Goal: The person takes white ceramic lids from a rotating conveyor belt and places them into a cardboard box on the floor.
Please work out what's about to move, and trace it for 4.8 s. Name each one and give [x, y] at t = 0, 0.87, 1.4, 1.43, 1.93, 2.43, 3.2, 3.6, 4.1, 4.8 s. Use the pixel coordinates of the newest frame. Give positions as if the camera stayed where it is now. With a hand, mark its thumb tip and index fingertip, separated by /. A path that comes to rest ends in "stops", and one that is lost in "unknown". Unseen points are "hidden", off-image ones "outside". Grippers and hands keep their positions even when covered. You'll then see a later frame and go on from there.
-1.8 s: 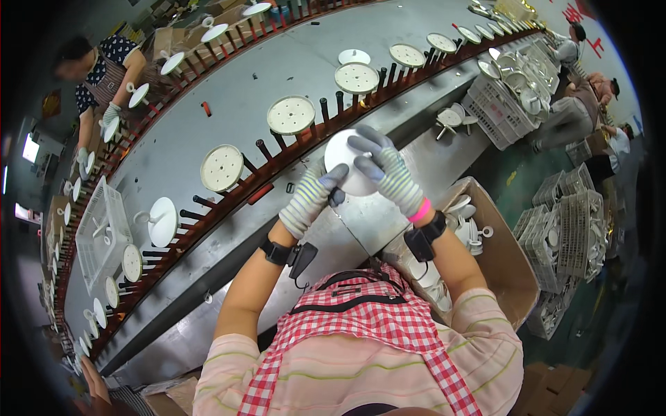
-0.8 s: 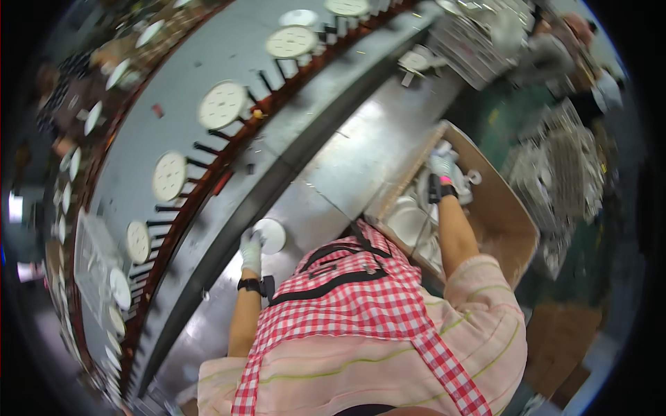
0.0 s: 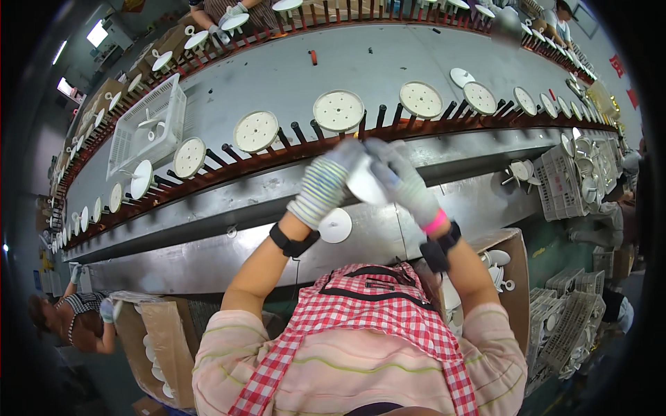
white lid with ring handle: [367, 181] [223, 148] [187, 158] [187, 155] [174, 156] [86, 205] stops
white lid with ring handle: hidden hidden hidden hidden hidden hidden [303, 127] hidden hidden [180, 174]
left hand: [349, 174]/[360, 147] [255, 123]/[249, 119] [217, 142]/[213, 143] [211, 143]/[209, 145] [151, 154]/[148, 152] [335, 207]/[341, 202] [300, 122]/[297, 101] [295, 85]/[299, 91] [232, 112]/[232, 111] [183, 156]/[179, 144]
right hand: [375, 165]/[376, 153] [249, 107]/[263, 114] [210, 127]/[220, 128] [206, 128]/[216, 129] [408, 224]/[410, 217] [474, 277]/[477, 269] [333, 108]/[336, 95] [299, 93]/[300, 88] unknown

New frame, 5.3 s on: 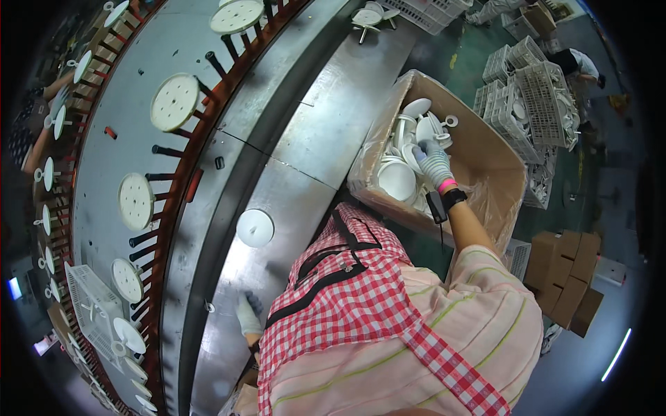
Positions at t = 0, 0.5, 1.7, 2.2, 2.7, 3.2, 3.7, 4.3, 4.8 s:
white lid with ring handle: [426, 133] [447, 135] [161, 232] [166, 403] stops
white lid with ring handle: hidden hidden hidden hidden [423, 122] [177, 113] [166, 186] [141, 354] [141, 354]
white lid with ring handle: hidden hidden hidden hidden hidden hidden hidden [451, 73] [498, 100]
left hand: [237, 289]/[248, 292] [275, 228]/[276, 225] [147, 228]/[142, 227] [169, 297]/[163, 305] [277, 218]/[270, 206] [172, 98]/[160, 95] [146, 155]/[150, 154] [245, 225]/[224, 233] [332, 133]/[312, 127]
right hand: [409, 144]/[414, 143] [441, 152]/[446, 142] [129, 224]/[137, 214] [366, 125]/[367, 122] [426, 129]/[432, 122] [204, 61]/[201, 54] [149, 152]/[157, 139] [344, 151]/[324, 136] [487, 82]/[485, 89]

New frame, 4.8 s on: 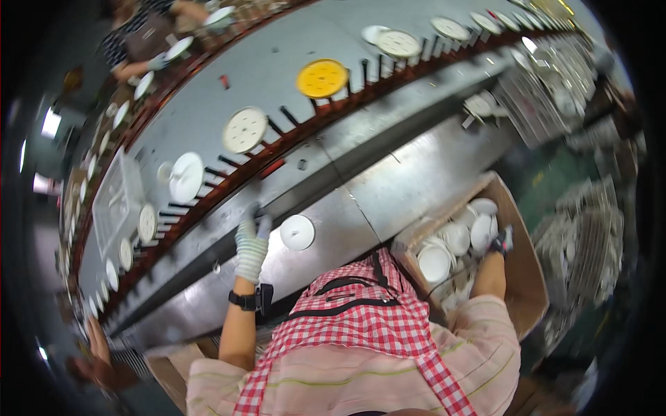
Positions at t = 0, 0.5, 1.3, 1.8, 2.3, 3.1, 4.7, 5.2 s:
white lid with ring handle: [482, 233] [454, 183] [155, 165] [129, 184] [54, 298] stops
white lid with ring handle: hidden hidden hidden hidden hidden [232, 211] [150, 154] [73, 259]
left hand: [250, 227]/[238, 214] [230, 249]/[227, 239] [215, 97]/[214, 102] [154, 149]/[151, 142] [198, 279]/[191, 267] [209, 280]/[207, 273] [139, 162]/[134, 152] [188, 256]/[189, 251]
right hand: [478, 211]/[475, 217] [462, 180]/[462, 172] [231, 100]/[228, 87] [153, 133]/[165, 131] [330, 212]/[332, 209] [371, 164]/[382, 151] [153, 172]/[158, 163] [341, 235]/[353, 238]

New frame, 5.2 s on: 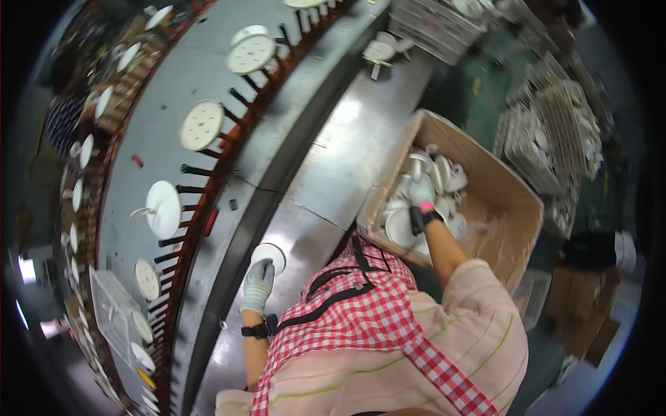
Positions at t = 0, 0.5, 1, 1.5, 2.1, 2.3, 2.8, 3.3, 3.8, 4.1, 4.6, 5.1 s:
white lid with ring handle: [419, 166] [278, 228] [214, 100] [184, 124] [207, 137] [205, 145] [146, 312] stops
white lid with ring handle: hidden hidden hidden hidden hidden hidden hidden [388, 177] [259, 147] [231, 78] [207, 120] [163, 213]
left hand: [266, 264]/[265, 258] [288, 191]/[291, 170] [251, 230]/[260, 208] [230, 135]/[224, 122] [206, 113]/[202, 120] [182, 147]/[179, 150] [297, 240]/[291, 225] [325, 211]/[321, 190] [277, 199]/[249, 171] [273, 222]/[253, 195] [211, 64]/[216, 67] [199, 92]/[199, 90]
right hand: [408, 174]/[418, 174] [327, 194]/[325, 159] [280, 51]/[285, 43] [247, 78]/[250, 68] [204, 105]/[212, 99] [199, 150]/[200, 139] [411, 153]/[415, 140] [405, 182]/[402, 165] [289, 107]/[284, 95] [269, 37]/[282, 26] [230, 53]/[233, 51] [196, 81]/[203, 75]

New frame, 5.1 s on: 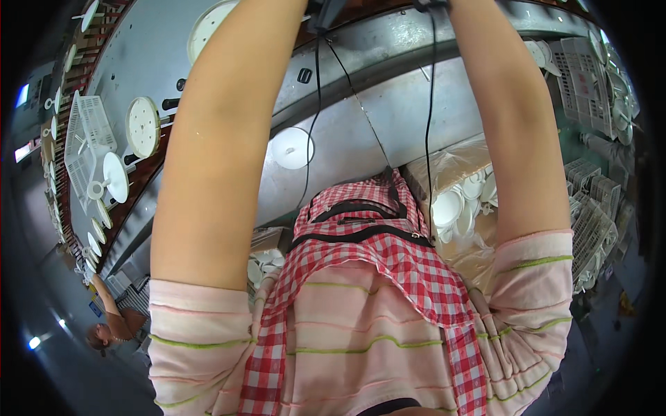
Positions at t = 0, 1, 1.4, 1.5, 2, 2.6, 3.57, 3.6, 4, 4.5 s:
white lid with ring handle: [229, 34] [102, 184] stops
white lid with ring handle: hidden [466, 202] [472, 218] [482, 228] hidden outside [75, 190] stops
white lid with ring handle: hidden hidden hidden hidden hidden hidden hidden hidden [480, 152] [454, 37]
left hand: outside [367, 161]/[374, 132] [396, 133]/[424, 120] [391, 123]/[424, 100] [359, 125]/[352, 80] outside [341, 132]/[344, 122] [347, 135]/[350, 126] [434, 142]/[430, 108] [399, 104]/[387, 65]
right hand: outside [469, 181]/[473, 178] [450, 165]/[444, 142] [434, 133]/[425, 114] outside outside [473, 165]/[485, 161] [474, 170]/[487, 166] [495, 156]/[497, 130] [460, 32]/[469, 15]

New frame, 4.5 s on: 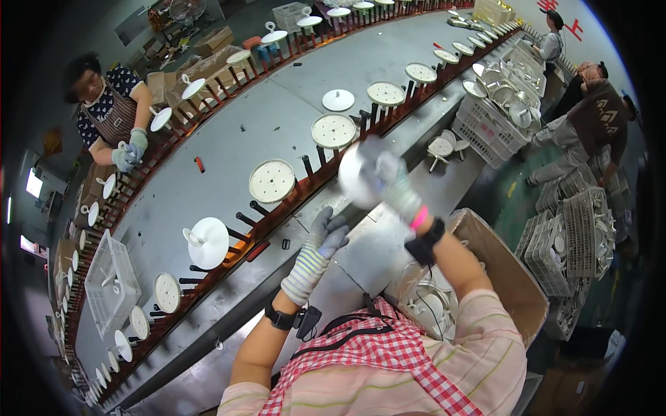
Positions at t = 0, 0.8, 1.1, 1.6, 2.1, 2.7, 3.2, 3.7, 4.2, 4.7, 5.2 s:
white lid with ring handle: [361, 173] [361, 98] [340, 121] [305, 152] [162, 291] stops
white lid with ring handle: hidden hidden hidden hidden hidden [469, 248] [381, 255] [375, 109] [353, 130] [313, 164] [260, 167]
left hand: [342, 229]/[335, 208] [321, 109]/[318, 108] [325, 120]/[313, 118] [273, 143]/[266, 144] [289, 204]/[275, 181] [361, 264]/[358, 246] [363, 245]/[367, 222] [323, 265]/[315, 245] [334, 118]/[333, 114] [314, 131]/[301, 131] [264, 172]/[245, 155]
right hand: [374, 164]/[376, 148] [349, 111]/[346, 106] [321, 111]/[327, 117] [298, 141]/[306, 133] [465, 250]/[467, 247] [476, 253]/[480, 246] [385, 234]/[380, 216] [373, 96]/[380, 91] [355, 118]/[348, 109] [311, 132]/[315, 129] [399, 249]/[398, 241]

